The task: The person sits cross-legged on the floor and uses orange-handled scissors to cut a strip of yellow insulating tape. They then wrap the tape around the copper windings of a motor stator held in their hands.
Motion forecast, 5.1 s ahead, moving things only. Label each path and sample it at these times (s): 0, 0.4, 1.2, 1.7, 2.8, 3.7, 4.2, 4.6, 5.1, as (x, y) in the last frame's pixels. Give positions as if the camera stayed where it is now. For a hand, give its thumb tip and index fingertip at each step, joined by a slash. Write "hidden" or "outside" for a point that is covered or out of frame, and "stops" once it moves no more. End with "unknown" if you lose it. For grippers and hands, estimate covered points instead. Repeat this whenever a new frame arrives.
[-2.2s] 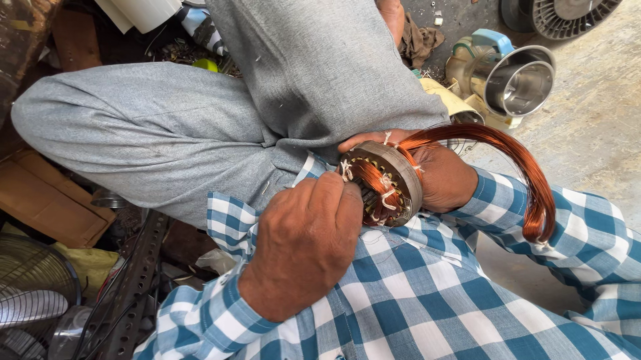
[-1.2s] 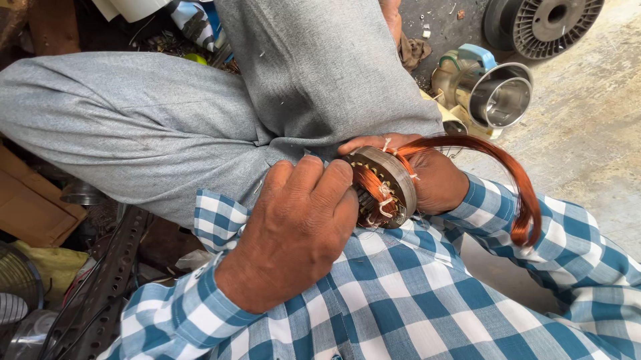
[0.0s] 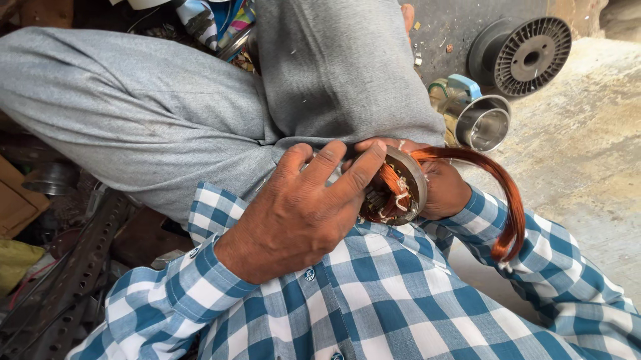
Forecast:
motor stator with copper windings: (394, 186) (389, 184) (393, 177) (395, 167) (401, 170) (399, 175) (402, 158) (385, 130) (383, 117)
left hand: (358, 202)/(341, 198) (341, 194)/(353, 188) (364, 175)/(366, 142) (363, 149)/(366, 141) (358, 168)/(348, 151) (366, 192)/(353, 188) (364, 181)/(365, 173) (367, 166)/(379, 153) (364, 161)/(375, 151)
right hand: (398, 168)/(364, 149) (390, 174)/(370, 150) (386, 169)/(366, 152) (391, 163)/(368, 144) (403, 148)/(387, 123) (402, 152)/(387, 126) (397, 137)/(377, 117) (381, 103)/(372, 95) (385, 99)/(381, 92)

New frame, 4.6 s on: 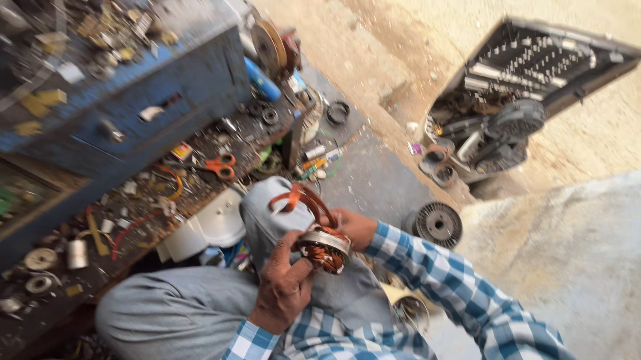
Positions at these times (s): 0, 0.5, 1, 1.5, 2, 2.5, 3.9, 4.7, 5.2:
motor stator with copper windings: (324, 248) (324, 244) (330, 232) (327, 237) (325, 232) (332, 239) (324, 235) (274, 280) (266, 288)
left hand: (314, 267)/(317, 254) (317, 270)/(319, 259) (301, 263)/(283, 226) (309, 247)/(296, 231) (298, 238)/(298, 231) (317, 270)/(315, 256) (304, 259)/(312, 250) (276, 277)/(270, 253) (258, 283)/(263, 262)
right hand: (321, 237)/(315, 235) (325, 236)/(322, 233) (322, 248)/(311, 235) (324, 227)/(317, 223) (328, 222)/(319, 216) (343, 219)/(328, 212) (332, 215)/(316, 214) (288, 268)/(286, 253) (318, 249)/(314, 239)

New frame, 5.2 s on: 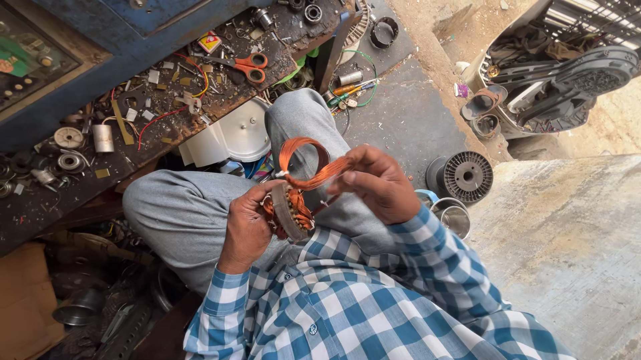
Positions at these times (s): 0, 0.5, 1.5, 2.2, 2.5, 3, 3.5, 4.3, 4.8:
motor stator with copper windings: (288, 211) (281, 216) (282, 204) (302, 227) (324, 244) (343, 232) (340, 224) (346, 233) (346, 241)
left hand: (280, 204)/(288, 184) (275, 209)/(281, 191) (281, 194)/(284, 172) (306, 221)/(311, 200) (331, 241)/(337, 217) (349, 223)/(349, 201) (312, 226)/(320, 223) (337, 232)/(343, 230) (351, 239)/(351, 235)
right hand: (349, 179)/(346, 168) (405, 168)/(406, 179) (396, 166)/(424, 121) (368, 194)/(343, 181) (381, 222)/(363, 221) (381, 232)/(370, 239) (380, 217)/(369, 227) (361, 237)/(357, 237) (351, 243)/(351, 245)

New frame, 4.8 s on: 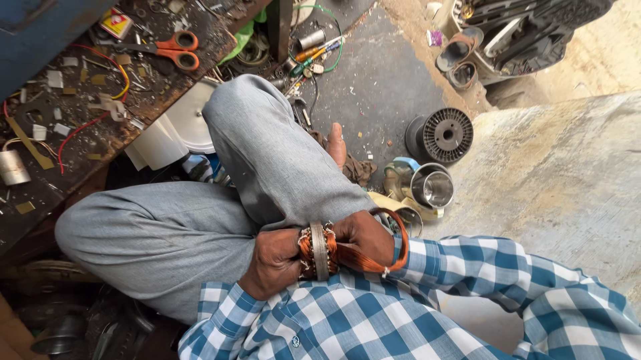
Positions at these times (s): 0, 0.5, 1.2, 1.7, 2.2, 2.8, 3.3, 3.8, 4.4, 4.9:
motor stator with copper windings: (319, 251) (307, 247) (309, 247) (306, 242) (316, 237) (316, 227) stops
left hand: (321, 253)/(320, 249) (299, 246)/(311, 238) (307, 254)/(315, 242) (297, 245)/(314, 233) (291, 251)/(311, 234) (304, 235)/(313, 220) (303, 236)/(312, 218) (307, 233)/(312, 220) (311, 233)/(309, 224) (304, 233)/(309, 219)
right hand: (325, 249)/(327, 251) (337, 269)/(322, 242) (333, 240)/(323, 245) (331, 257)/(318, 242) (342, 258)/(333, 236) (353, 233)/(334, 221) (348, 240)/(347, 220) (346, 227)/(328, 221) (351, 234)/(337, 221) (346, 232)/(337, 214)

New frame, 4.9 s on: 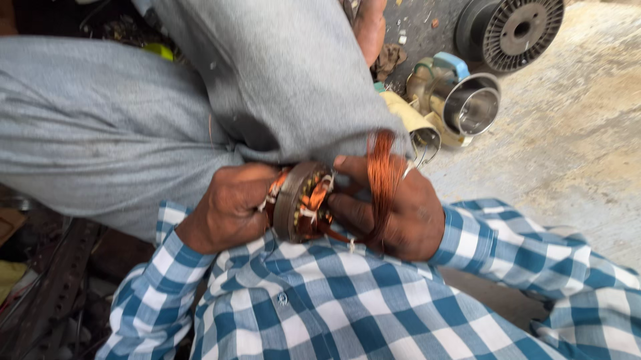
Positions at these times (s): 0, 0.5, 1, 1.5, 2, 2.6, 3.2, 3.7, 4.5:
motor stator with copper windings: (301, 202) (308, 205) (313, 215) (308, 210) (308, 211) (345, 225) (336, 213) (336, 205) (335, 203)
left hand: (283, 204)/(293, 190) (292, 204)/(288, 197) (314, 212)/(300, 202) (297, 214)/(308, 206) (300, 208)/(300, 194) (309, 228)/(304, 224) (296, 227)/(295, 223) (303, 214)/(303, 208) (295, 209)/(289, 212)
right hand: (340, 220)/(334, 200) (340, 226)/(328, 196) (341, 228)/(348, 213) (341, 224)/(343, 204) (344, 218)/(346, 203) (345, 231)/(343, 207) (342, 217)/(343, 196) (341, 222)/(337, 191) (344, 207)/(340, 182)

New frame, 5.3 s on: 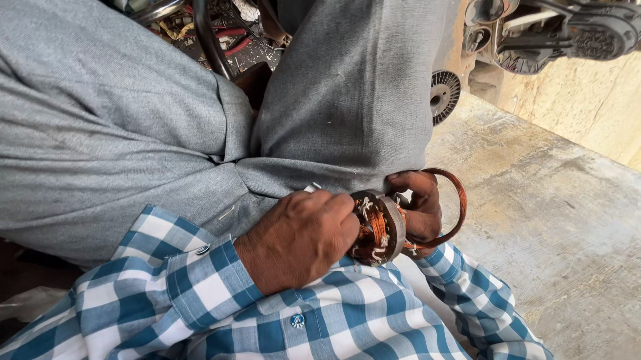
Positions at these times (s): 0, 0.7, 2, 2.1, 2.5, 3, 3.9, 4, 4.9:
motor stator with copper windings: (377, 227) (373, 225) (371, 224) (373, 226) (371, 225) (371, 224) (371, 219) (373, 214) (366, 219)
left hand: (350, 231)/(335, 230) (345, 236)/(330, 235) (340, 221)/(325, 231) (341, 227)/(326, 234) (340, 226)/(330, 227) (344, 233)/(332, 232) (342, 214)/(332, 216) (342, 205)/(334, 210) (338, 220)/(331, 221)
right hand: (367, 225)/(375, 209) (364, 225)/(369, 208) (367, 232)/(375, 209) (366, 232)/(374, 210) (363, 215)/(370, 204) (362, 214)/(370, 201) (368, 229)/(373, 205) (365, 219)/(373, 197) (364, 221)/(370, 193)

